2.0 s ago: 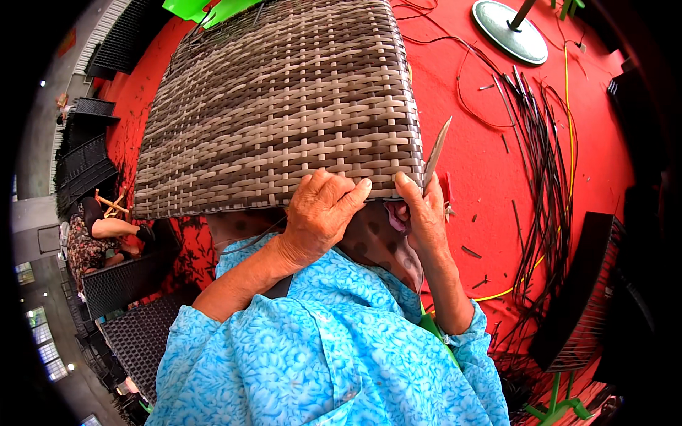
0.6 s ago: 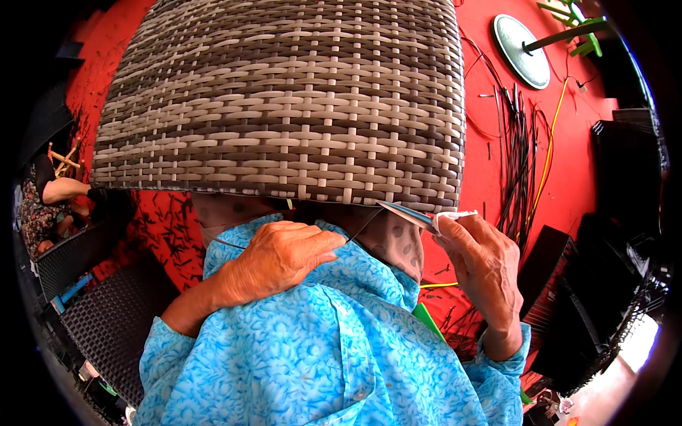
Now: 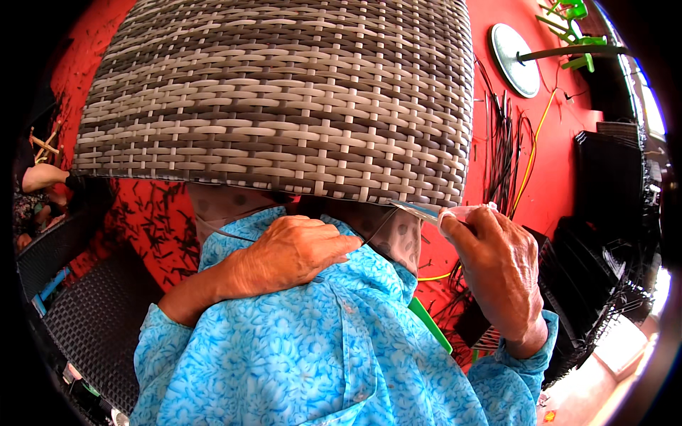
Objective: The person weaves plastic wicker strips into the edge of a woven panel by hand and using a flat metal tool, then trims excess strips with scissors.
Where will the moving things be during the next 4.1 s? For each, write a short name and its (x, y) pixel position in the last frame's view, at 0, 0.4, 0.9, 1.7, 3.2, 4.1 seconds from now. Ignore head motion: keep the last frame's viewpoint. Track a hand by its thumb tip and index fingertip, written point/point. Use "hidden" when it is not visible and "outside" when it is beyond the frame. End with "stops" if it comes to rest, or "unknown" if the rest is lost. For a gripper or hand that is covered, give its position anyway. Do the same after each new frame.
flat metal weaving tool: (428, 214) (414, 217) (430, 220) (421, 221) (409, 219) (407, 217)
gray-brown plastic wicker strip: (371, 234) (373, 237) (245, 237) (372, 222) hidden hidden
left hand: (346, 261)/(357, 241) (348, 260)/(356, 247) (357, 244)/(366, 228) (361, 200)/(363, 190) (353, 193)/(363, 182) (358, 194)/(367, 186)
right hand: (463, 242)/(454, 218) (443, 244)/(435, 220) (461, 246)/(455, 224) (439, 236)/(440, 231) (417, 234)/(427, 223) (416, 230)/(423, 220)

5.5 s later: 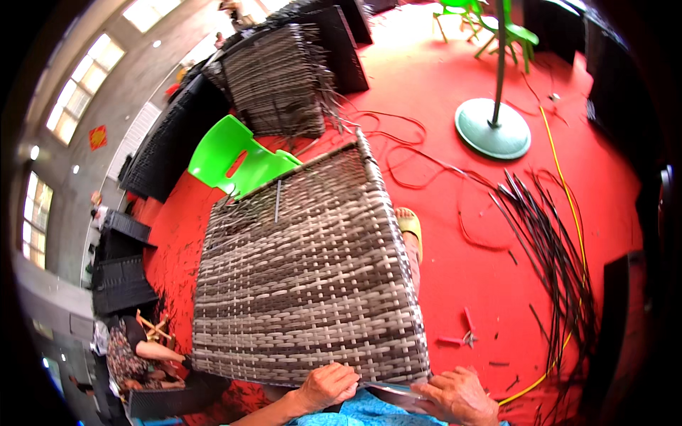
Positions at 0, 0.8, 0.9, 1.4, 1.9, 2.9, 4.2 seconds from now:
flat metal weaving tool: (403, 395) (414, 383) (414, 382) (411, 381) (409, 380) (390, 379) (388, 374)
left hand: (353, 380)/(356, 375) (371, 378)/(372, 371) (372, 378)/(373, 371) (392, 370)/(386, 367) (374, 377)/(371, 372) (352, 372)/(356, 366) (353, 369)/(356, 365)
right hand: (417, 403)/(418, 388) (427, 392)/(433, 378) (429, 392)/(432, 378) (428, 381)/(427, 365) (418, 386)/(418, 371) (410, 381)/(416, 380) (418, 372)/(416, 366)

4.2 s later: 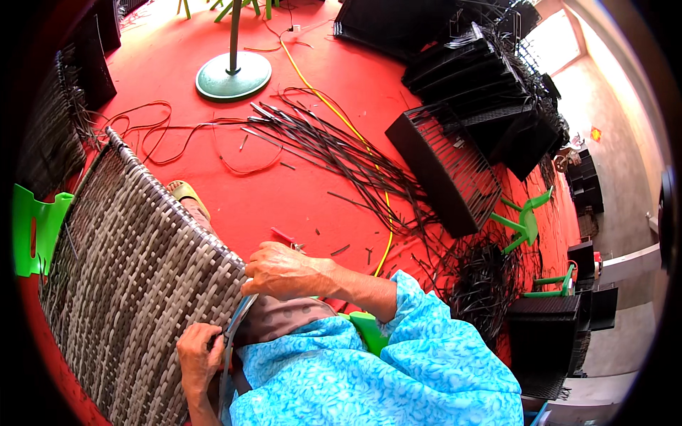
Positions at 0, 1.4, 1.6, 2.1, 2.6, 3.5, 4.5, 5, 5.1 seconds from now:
flat metal weaving tool: (241, 312) (254, 296) (261, 299) (262, 298) (274, 305) (260, 310) (259, 296) (269, 304) (269, 303)
right hand: (261, 289)/(254, 287) (266, 282)/(251, 278) (280, 288)/(263, 282) (280, 284)/(259, 282) (295, 299)/(276, 290) (294, 299)/(257, 297) (273, 280)/(253, 279) (295, 291)/(268, 287) (295, 291)/(269, 286)

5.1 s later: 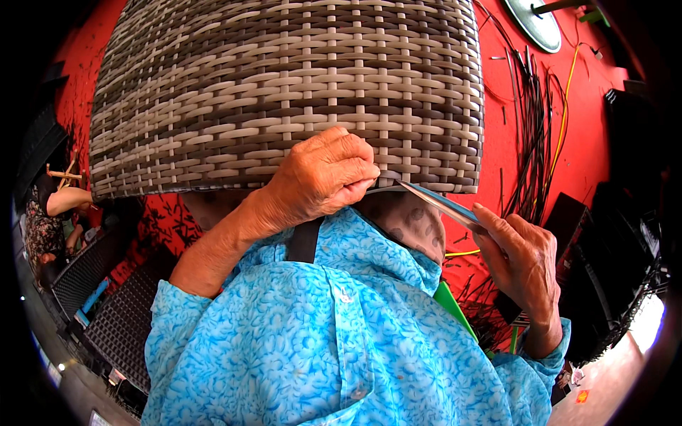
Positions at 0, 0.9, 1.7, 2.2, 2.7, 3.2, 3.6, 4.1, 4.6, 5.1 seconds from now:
flat metal weaving tool: (452, 210) (446, 206) (443, 188) (441, 187) (444, 204) (442, 205) (441, 204) (434, 201) (440, 201) (443, 202)
right hand: (485, 235)/(482, 205) (485, 234)/(479, 199) (474, 201)/(466, 176) (472, 198)/(463, 176) (476, 235)/(466, 204) (483, 246)/(467, 211) (490, 241)/(472, 206) (467, 229)/(458, 203) (472, 228)/(461, 200) (481, 225)/(468, 199)

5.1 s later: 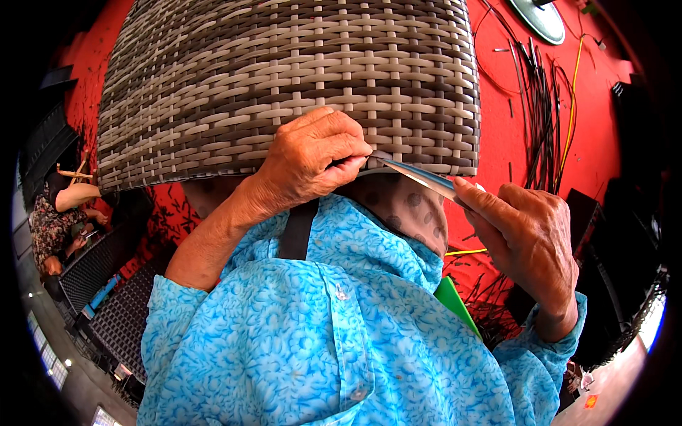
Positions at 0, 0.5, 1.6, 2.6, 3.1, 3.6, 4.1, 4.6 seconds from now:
flat metal weaving tool: (437, 184) (436, 176) (418, 166) (425, 164) stops
gray-brown plastic wicker strip: (370, 171) (370, 171) (328, 185) (246, 250) (219, 261) (459, 307) (465, 340) (472, 331)
right hand: (479, 208)/(462, 178) (470, 195)/(462, 171) (458, 172)/(437, 152) (277, 254)/(269, 229) (472, 164)/(416, 158) outside/(343, 2) (446, 181)/(448, 176) (485, 159)/(490, 155)

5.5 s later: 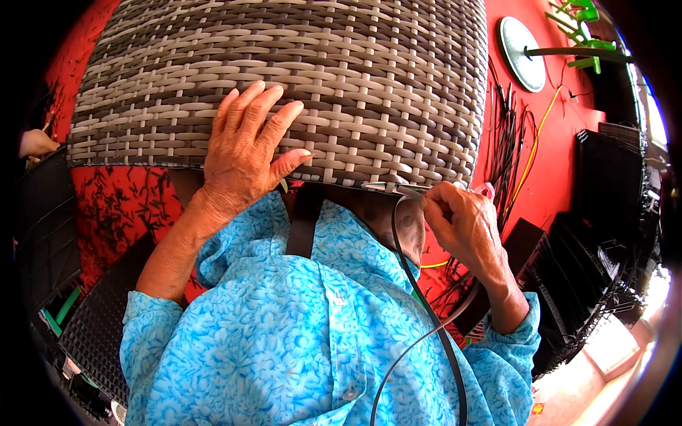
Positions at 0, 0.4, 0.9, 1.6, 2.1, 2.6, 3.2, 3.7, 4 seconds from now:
flat metal weaving tool: (416, 191) (416, 191) (416, 191) (416, 191) (432, 190) (539, 182) (436, 207) (453, 215) (399, 231)
gray-brown plastic wicker strip: (442, 335) (447, 335) (442, 337) (427, 326) (358, 178) (316, 183) (376, 199) (397, 196) (363, 179)
left hand: (309, 152)/(297, 101) (310, 153)/(299, 101) (309, 150)/(299, 101) (364, 190)/(367, 176) (94, 167)/(94, 169) (97, 169)/(92, 155) (347, 189)/(356, 180) (351, 185)/(359, 181) (332, 190)/(343, 184)
right hand: (426, 201)/(432, 203) (426, 201)/(435, 206) (404, 189)/(411, 194) (419, 185)/(427, 183) (450, 203)/(458, 191) (532, 199)/(527, 197) (412, 235)/(398, 219) (432, 227)/(434, 214) (428, 207)/(437, 201)

